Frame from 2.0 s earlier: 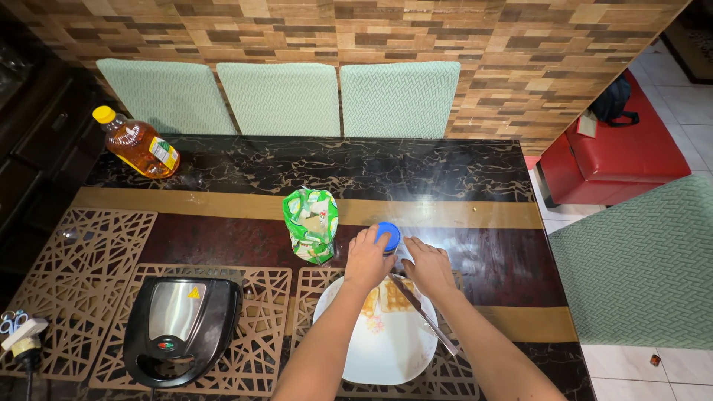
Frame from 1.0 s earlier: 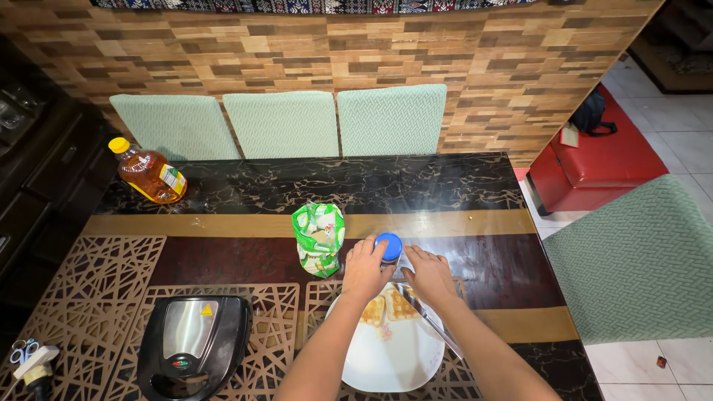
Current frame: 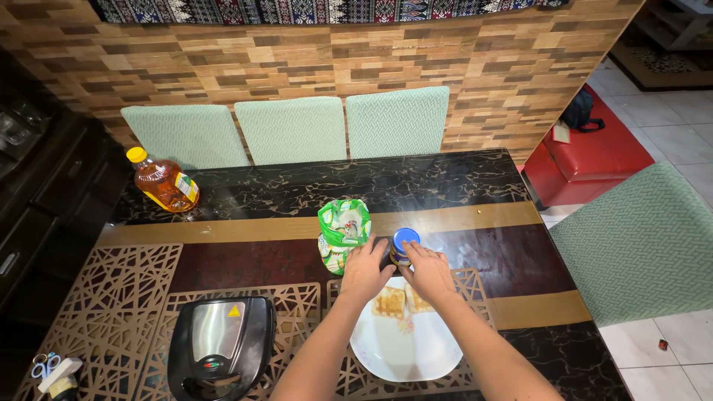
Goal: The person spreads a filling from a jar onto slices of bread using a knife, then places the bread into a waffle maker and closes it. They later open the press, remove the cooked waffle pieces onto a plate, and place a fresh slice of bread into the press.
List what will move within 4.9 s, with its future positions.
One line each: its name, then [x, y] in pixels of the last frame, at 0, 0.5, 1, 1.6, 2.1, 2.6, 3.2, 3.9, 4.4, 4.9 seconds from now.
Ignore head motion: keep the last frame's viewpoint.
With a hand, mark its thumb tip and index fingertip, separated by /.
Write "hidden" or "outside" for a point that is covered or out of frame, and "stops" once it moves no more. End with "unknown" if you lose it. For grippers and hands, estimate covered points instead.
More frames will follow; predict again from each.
left hand: [392, 270]/[384, 240] [380, 278]/[373, 247] [366, 278]/[357, 247] [366, 288]/[354, 258] [371, 300]/[359, 268] [370, 304]/[355, 272] [366, 305]/[350, 273] [343, 310]/[334, 275] [311, 316]/[304, 279] [269, 329]/[261, 293]
right hand: [403, 268]/[404, 242] [390, 275]/[394, 248] [384, 277]/[388, 249] [383, 285]/[384, 256] [391, 296]/[391, 264] [391, 297]/[390, 267] [385, 299]/[383, 267] [368, 304]/[373, 272] [341, 313]/[347, 279] [299, 323]/[306, 290]

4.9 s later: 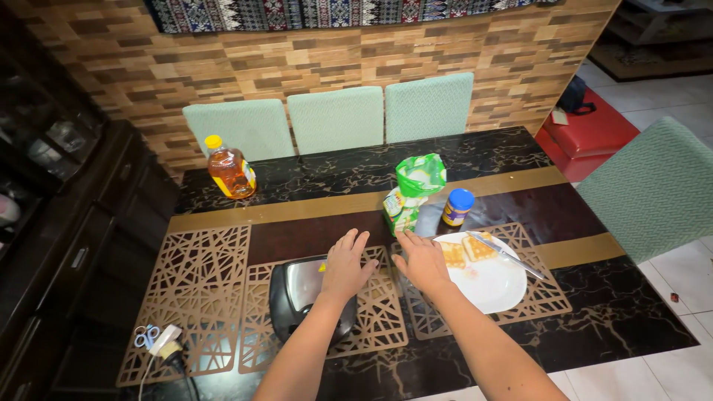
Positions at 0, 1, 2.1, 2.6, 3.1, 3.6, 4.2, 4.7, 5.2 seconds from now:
left hand: [374, 263]/[364, 233] [336, 280]/[324, 249] [332, 286]/[317, 256] [314, 292]/[303, 260] [295, 305]/[288, 273] [286, 318]/[277, 286] [281, 318]/[272, 286] [285, 326]/[276, 296] [299, 355]/[289, 340]
right hand: [396, 258]/[399, 230] [359, 272]/[363, 244] [355, 275]/[354, 246] [337, 282]/[342, 252] [322, 294]/[329, 265] [316, 306]/[321, 276] [318, 305]/[324, 276] [323, 310]/[328, 283] [330, 341]/[342, 342]

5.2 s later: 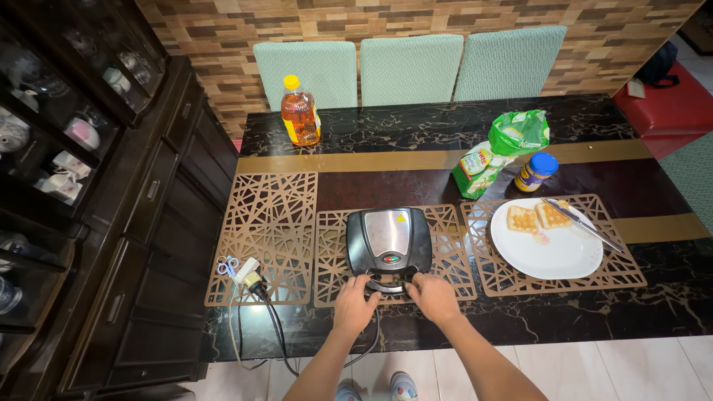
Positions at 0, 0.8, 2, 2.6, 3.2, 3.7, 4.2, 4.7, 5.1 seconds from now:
black and silver waffle maker: [389, 247] [389, 247] [389, 247] [389, 247] [390, 237] [389, 227] [389, 225] [389, 222] [387, 219]
left hand: [378, 294]/[368, 279] [384, 299]/[384, 304] [384, 292]/[388, 296] [385, 291]/[389, 296] [363, 271]/[349, 258] [360, 231]/[355, 216] [361, 230]/[356, 216] [362, 225]/[356, 212] [360, 212]/[356, 202]
right hand: [407, 285]/[417, 287] [398, 290]/[394, 302] [396, 290]/[390, 299] [397, 286]/[392, 297] [403, 272]/[396, 281] [402, 236]/[395, 241] [402, 237]/[396, 243] [403, 232]/[397, 237] [400, 219]/[395, 225]

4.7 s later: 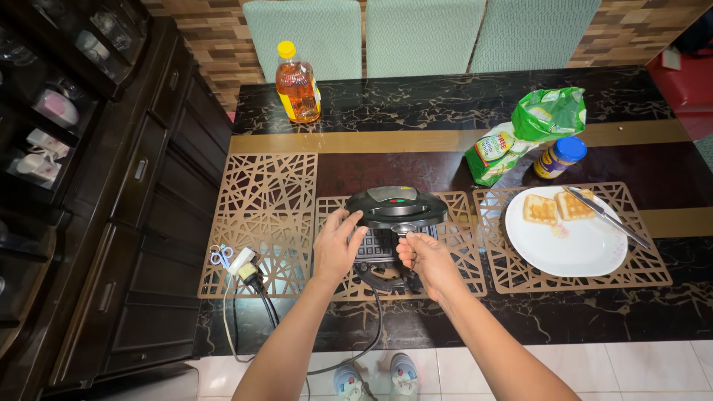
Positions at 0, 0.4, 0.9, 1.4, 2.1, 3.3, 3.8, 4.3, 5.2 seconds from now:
black and silver waffle maker: [394, 224] [393, 221] [393, 218] [389, 220] [389, 211] [391, 207] [390, 213] stops
left hand: [364, 229]/[358, 214] [363, 215]/[358, 203] [353, 217]/[343, 198] [355, 250]/[348, 238] [349, 253]/[343, 241] [357, 254]/[350, 242] [366, 248]/[359, 235] [363, 220]/[358, 208] [350, 188]/[348, 191]
right hand: [411, 236]/[403, 241] [408, 221]/[401, 227] [408, 219]/[400, 226] [406, 213]/[399, 219] [402, 170]/[397, 177] [404, 157]/[400, 164] [419, 196]/[416, 201] [419, 214]/[420, 214] [431, 220]/[433, 221]

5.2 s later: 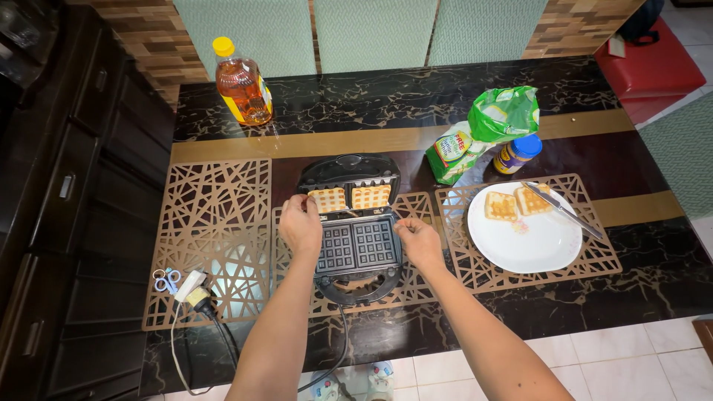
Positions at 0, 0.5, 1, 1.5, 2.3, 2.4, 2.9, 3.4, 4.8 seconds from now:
toasted waffle bread slice: [328, 200] [330, 201] [331, 204] [332, 209] [332, 246] stops
toasted waffle bread slice: [371, 196] [371, 196] [371, 196] [371, 196] [371, 196] [371, 196] [371, 196] [371, 197] [372, 210]
left hand: [310, 198]/[307, 200] [311, 199]/[308, 201] [314, 204]/[311, 206] [316, 212]/[313, 214] [316, 262]/[314, 258] [317, 260]/[315, 255] [349, 206]/[347, 202] [354, 199]/[351, 201] [359, 211]/[356, 213]
right hand: [397, 227]/[399, 227] [401, 229]/[402, 229] [396, 228]/[398, 228] [396, 231]/[399, 230] [397, 231]/[400, 231] [398, 231]/[400, 232] [398, 231]/[401, 232] [412, 236]/[414, 237] [421, 234]/[421, 237]

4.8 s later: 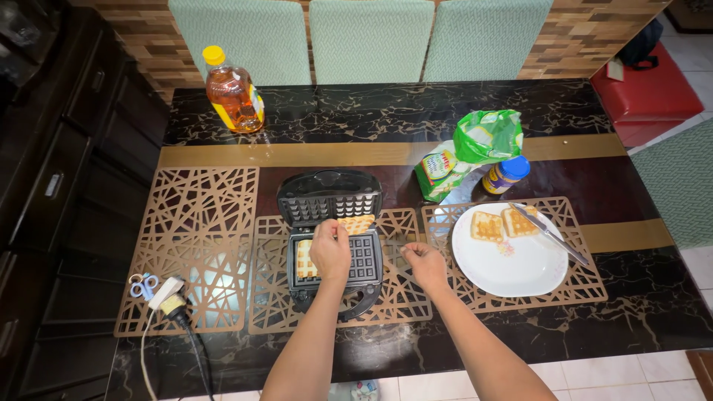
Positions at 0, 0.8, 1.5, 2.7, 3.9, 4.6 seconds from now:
toasted waffle bread slice: [355, 224] [356, 260] [359, 254] [360, 254] [350, 253] [345, 257]
left hand: [340, 225]/[338, 226] [339, 277]/[336, 273] [339, 287]/[337, 286] [303, 277]/[301, 277] [315, 276]/[311, 271] [304, 283]/[301, 274]
right hand: [404, 250]/[405, 252] [381, 262]/[380, 265] [381, 269]/[384, 266] [375, 261]/[381, 263] [370, 260]/[372, 260] [366, 266]/[368, 267]

